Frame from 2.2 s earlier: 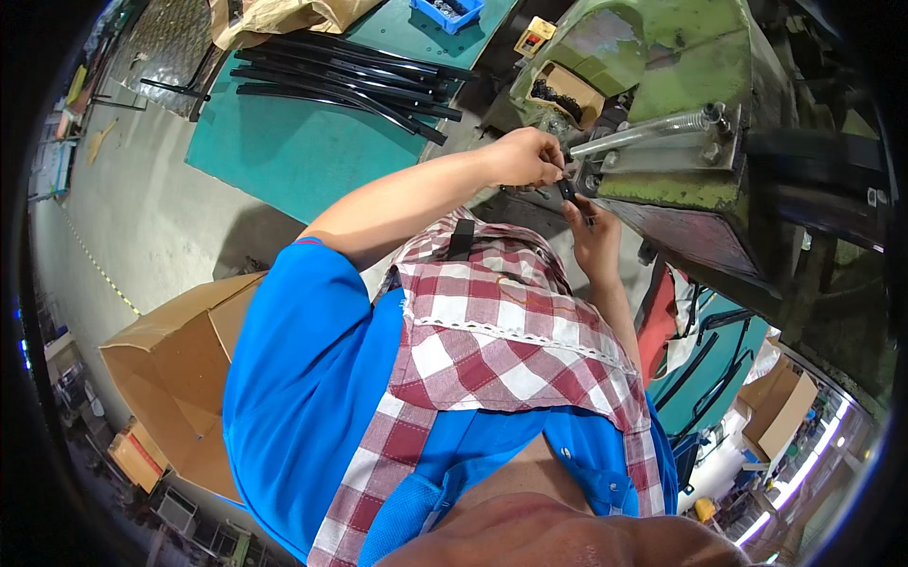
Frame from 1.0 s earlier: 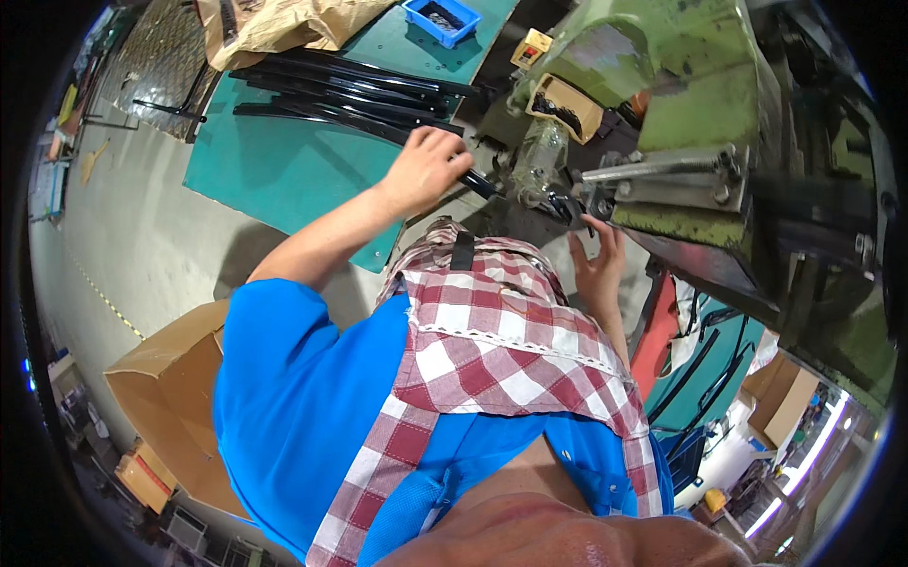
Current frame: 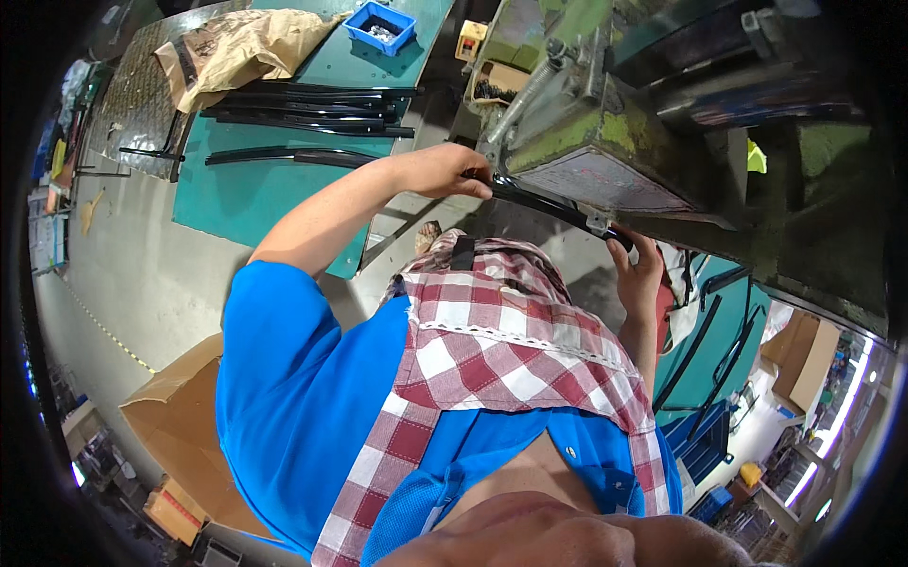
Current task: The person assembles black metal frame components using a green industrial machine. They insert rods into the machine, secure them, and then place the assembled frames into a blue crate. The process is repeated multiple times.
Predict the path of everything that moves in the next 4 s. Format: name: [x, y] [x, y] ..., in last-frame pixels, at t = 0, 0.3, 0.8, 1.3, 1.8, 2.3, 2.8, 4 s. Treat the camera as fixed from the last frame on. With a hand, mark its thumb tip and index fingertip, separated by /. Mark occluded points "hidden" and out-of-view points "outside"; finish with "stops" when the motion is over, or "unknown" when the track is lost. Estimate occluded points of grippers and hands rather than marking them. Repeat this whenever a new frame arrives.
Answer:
curved black metal tube: [497, 186] [496, 189] [485, 170] [486, 170] [518, 199] [519, 189] [492, 178] [483, 163]
left hand: [487, 199]/[483, 182] [501, 202]/[487, 185] [515, 185]/[507, 178] [515, 185]/[509, 182] [513, 198]/[490, 182] [520, 194]/[512, 185] [524, 181]/[518, 171] [528, 110]/[528, 112]
right hand: [611, 245]/[619, 227] [621, 252]/[631, 233] [640, 217]/[635, 220] [649, 229]/[640, 227] [649, 236]/[652, 222] [628, 234]/[637, 210] [620, 234]/[631, 209] [543, 217]/[545, 190]

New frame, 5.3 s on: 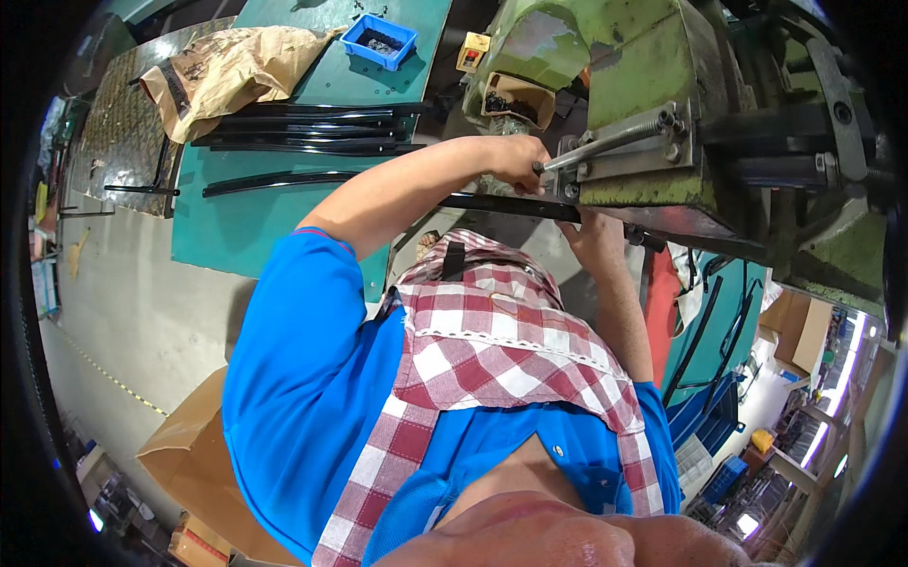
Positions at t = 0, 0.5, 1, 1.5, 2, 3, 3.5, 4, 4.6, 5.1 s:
curved black metal tube: [490, 203] [475, 179] [467, 181] [469, 182] [482, 179] [474, 197] [483, 198] [485, 195] [485, 192] [490, 224]
left hand: [539, 189]/[534, 182] [523, 181]/[507, 179] [526, 179]/[516, 179] [533, 187]/[516, 179] [537, 191]/[522, 184] [528, 196]/[512, 202] [537, 196]/[515, 204] [532, 203]/[516, 208] [517, 210]/[511, 200] [556, 224]/[544, 216]
right hand: [561, 223]/[570, 197] [534, 196]/[538, 183] [530, 189]/[533, 178] [532, 195]/[538, 181] [541, 201]/[546, 175] [538, 203]/[538, 184] [542, 206]/[543, 183] [555, 209]/[556, 188] [559, 209]/[572, 198] [584, 259]/[589, 251]

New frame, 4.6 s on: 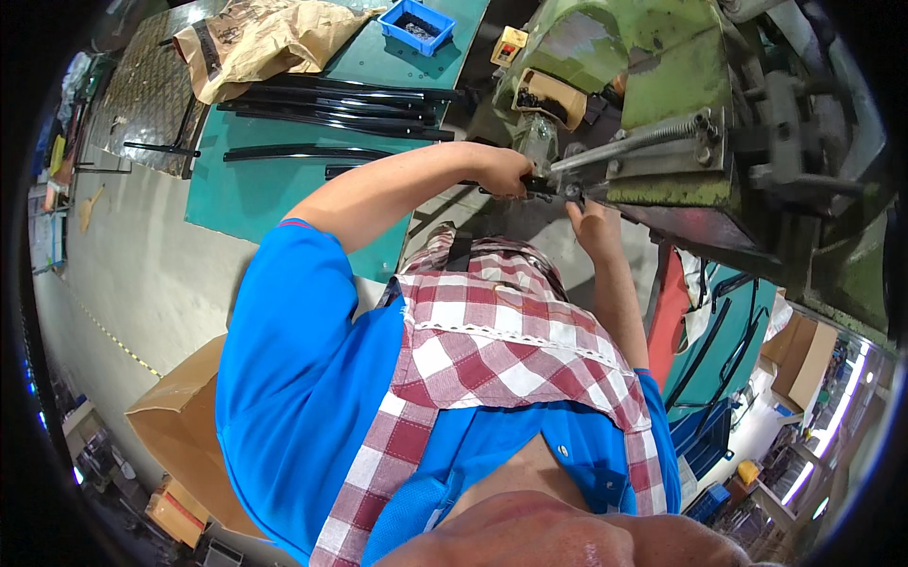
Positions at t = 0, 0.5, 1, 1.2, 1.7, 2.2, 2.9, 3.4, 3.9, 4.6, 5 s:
curved black metal tube: [494, 179] [495, 211] [495, 227] [477, 237] [483, 242] [491, 229] [476, 236] [462, 235] [452, 231] [492, 231] [481, 234]
flat black metal bracket bar: hidden [606, 235] [623, 255] [619, 259] [574, 282] [555, 267] [535, 251] [533, 251] [545, 259] [556, 269] [552, 264]
left hand: [525, 201]/[519, 190] [563, 218]/[551, 210] [524, 223]/[509, 221] [480, 184]/[475, 181] [527, 100]/[527, 102] [532, 102]/[530, 104] [522, 100]/[521, 97] [512, 107]/[518, 103] [507, 85]/[507, 82] [551, 121]/[546, 122] [541, 111]/[537, 109]
right hand: [568, 204]/[582, 195] [587, 258]/[592, 250] [665, 290]/[656, 283] [656, 273]/[647, 277] [580, 292]/[584, 279] [561, 281]/[567, 268] [547, 263]/[548, 245] [545, 267]/[545, 249] [556, 271]/[556, 253] [565, 288]/[568, 270] [561, 278]/[565, 261]

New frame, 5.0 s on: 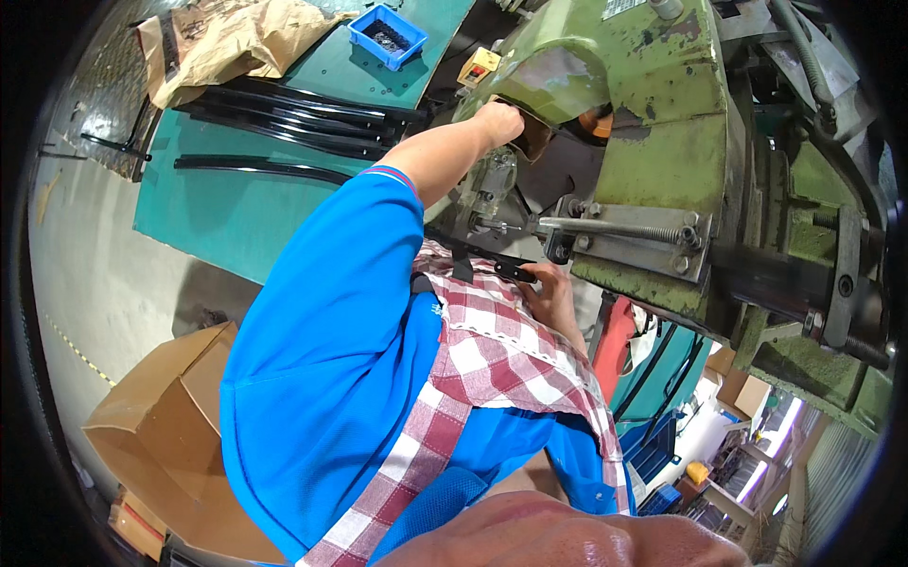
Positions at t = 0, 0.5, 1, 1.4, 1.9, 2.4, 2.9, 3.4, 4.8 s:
curved black metal tube: [447, 241] [427, 248] [454, 251] [449, 247] [437, 249] [443, 252] [447, 247] [428, 249] [491, 239]
flat black metal bracket bar: [514, 272] [499, 267] [502, 276] [505, 274] [505, 275] [509, 267] [508, 267] [503, 263] [542, 227]
left hand: [509, 129]/[505, 126] [493, 133]/[494, 131] [500, 132]/[495, 133] [506, 132]/[504, 134] [506, 133]/[502, 132] [520, 205]/[520, 203] [522, 214]/[526, 213] [516, 208]/[513, 208] [529, 217]/[520, 215]
right hand: [522, 285]/[526, 269] [510, 279]/[510, 264] [512, 289]/[514, 271] [513, 292]/[514, 275] [514, 287]/[515, 269] [518, 278]/[518, 261] [516, 278]/[515, 263] [512, 273]/[511, 259] [539, 237]/[550, 219]

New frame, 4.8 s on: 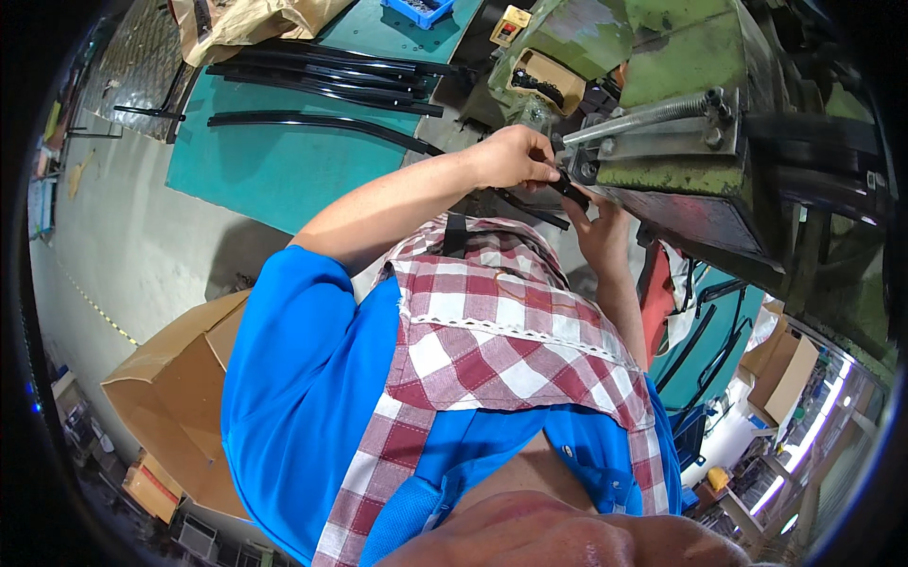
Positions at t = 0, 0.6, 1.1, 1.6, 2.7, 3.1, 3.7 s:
curved black metal tube: [511, 200] [478, 172] hidden hidden [461, 167] [464, 176] hidden
curved black metal tube: [329, 120] [318, 124] [433, 157] [526, 177] [493, 150] [491, 165] [494, 168]
left hand: [554, 178]/[545, 175] [377, 130]/[378, 126] [459, 175]/[474, 161] [512, 187]/[513, 172] [525, 171]/[506, 157] [553, 109]/[550, 105] [548, 83]/[546, 83]
right hand: [566, 202]/[580, 182] [557, 197]/[564, 184] [558, 221]/[574, 196] [618, 235]/[626, 230] [554, 195]/[575, 180] [555, 199]/[563, 177] [544, 221]/[558, 209]

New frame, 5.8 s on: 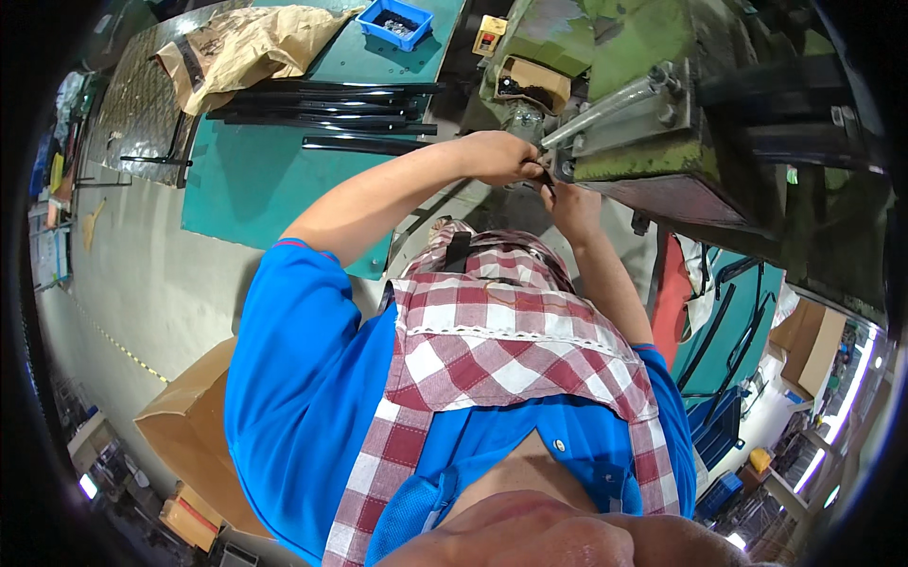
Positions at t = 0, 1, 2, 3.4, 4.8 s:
curved black metal tube: [482, 159] [493, 178] [518, 263] [680, 318] hidden
left hand: [534, 176]/[525, 168] [526, 199]/[513, 195] [515, 110]/[514, 103] [398, 35]/[405, 38] [490, 64]/[489, 60]
right hand: [539, 188]/[544, 171] [553, 202]/[567, 174] [593, 306]/[606, 298] [665, 386]/[680, 386] [797, 336]/[799, 325]

